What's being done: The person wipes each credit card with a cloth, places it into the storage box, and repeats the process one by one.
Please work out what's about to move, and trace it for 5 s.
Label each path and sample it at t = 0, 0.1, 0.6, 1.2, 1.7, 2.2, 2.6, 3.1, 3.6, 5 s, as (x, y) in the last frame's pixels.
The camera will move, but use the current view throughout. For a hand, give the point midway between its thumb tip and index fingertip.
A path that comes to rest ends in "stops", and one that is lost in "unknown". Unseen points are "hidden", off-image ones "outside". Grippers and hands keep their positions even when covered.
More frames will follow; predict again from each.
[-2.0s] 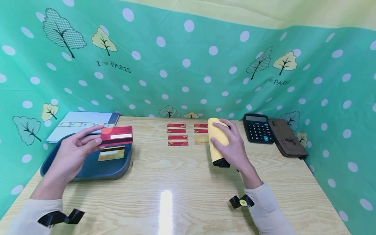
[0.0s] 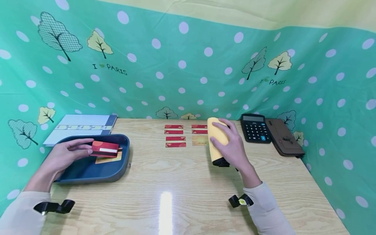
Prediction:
red credit card: (176, 142) (176, 142) (176, 142) (176, 142) (176, 142) (176, 142) (176, 142) (176, 142) (176, 141) (184, 130)
left hand: (90, 146) (89, 146) (96, 142) (150, 135) (169, 141) (168, 141) (167, 143) (167, 143) (167, 142) (173, 130)

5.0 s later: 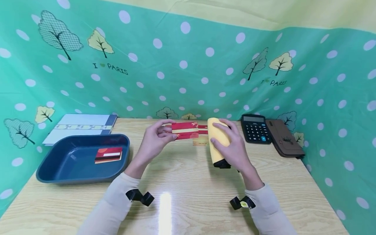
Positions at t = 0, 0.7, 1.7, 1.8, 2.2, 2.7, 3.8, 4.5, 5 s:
yellow cleaning cloth: (219, 142) (213, 144) (208, 147) (207, 147) (202, 150) (199, 152) (217, 143) stops
red credit card: (185, 131) (186, 132) (187, 136) (187, 136) (187, 137) (185, 138) (193, 135) (191, 134) (190, 132)
left hand: (174, 130) (174, 131) (181, 134) (181, 134) (184, 136) (185, 136) (179, 133) (177, 132) (175, 130)
right hand: (211, 132) (205, 135) (199, 139) (198, 139) (193, 143) (189, 145) (209, 132) stops

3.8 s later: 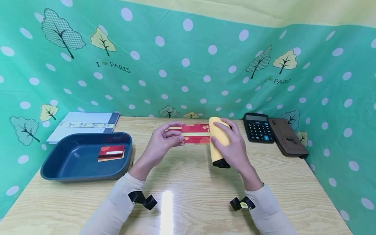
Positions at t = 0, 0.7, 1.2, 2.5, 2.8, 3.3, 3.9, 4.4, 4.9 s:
yellow cleaning cloth: (219, 142) (220, 141) (219, 141) (219, 142) (219, 142) (215, 143) (212, 145) (210, 146) (204, 150)
red credit card: (195, 134) (193, 133) (193, 131) (187, 129) (187, 130) (189, 132) (191, 133) (191, 135) (189, 137)
left hand: (181, 132) (179, 131) (177, 129) (172, 126) (173, 128) (176, 130) (179, 132) (183, 133) (186, 136)
right hand: (211, 131) (212, 131) (212, 132) (211, 132) (211, 132) (207, 134) (203, 136) (201, 138) (194, 143)

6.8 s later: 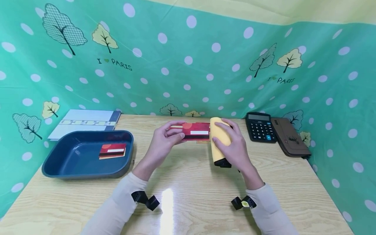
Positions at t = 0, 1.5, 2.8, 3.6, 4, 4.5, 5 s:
yellow cleaning cloth: (220, 142) (221, 142) (222, 141) (229, 138) (237, 136) stops
red credit card: (196, 131) (112, 139) (106, 151) (110, 156) stops
left hand: (181, 129) (92, 135) (93, 144) (115, 133) (160, 133) (192, 136) (196, 137)
right hand: (212, 132) (213, 132) (214, 131) (222, 127) (231, 124) stops

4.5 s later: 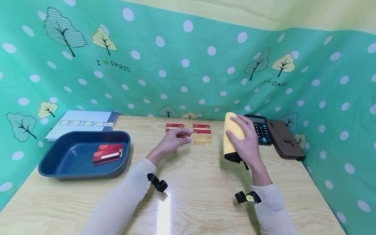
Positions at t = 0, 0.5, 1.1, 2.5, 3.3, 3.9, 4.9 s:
yellow cleaning cloth: (233, 136) (233, 136) (233, 135) (232, 136) (224, 138) (216, 143) (212, 144)
gold credit card: (202, 140) (202, 140) (202, 139) (201, 139) (191, 132) stops
left hand: (189, 137) (193, 138) (195, 139) (191, 138) (179, 132) (177, 131) (181, 131)
right hand: (227, 125) (228, 124) (228, 124) (227, 124) (218, 128) (209, 133) (204, 135)

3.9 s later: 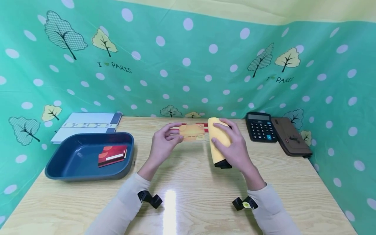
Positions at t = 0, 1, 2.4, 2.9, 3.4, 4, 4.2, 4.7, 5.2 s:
yellow cleaning cloth: (219, 142) (215, 144) (206, 149) (207, 149) (217, 143) (222, 141) stops
gold credit card: (192, 133) (194, 133) (192, 137) (192, 136) (196, 134) (193, 131) (192, 130) (190, 126) (187, 126)
left hand: (180, 131) (183, 131) (189, 134) (189, 134) (184, 131) (180, 130) (178, 128) (177, 126) (174, 126)
right hand: (212, 132) (207, 135) (197, 142) (198, 141) (209, 134) (214, 131) stops

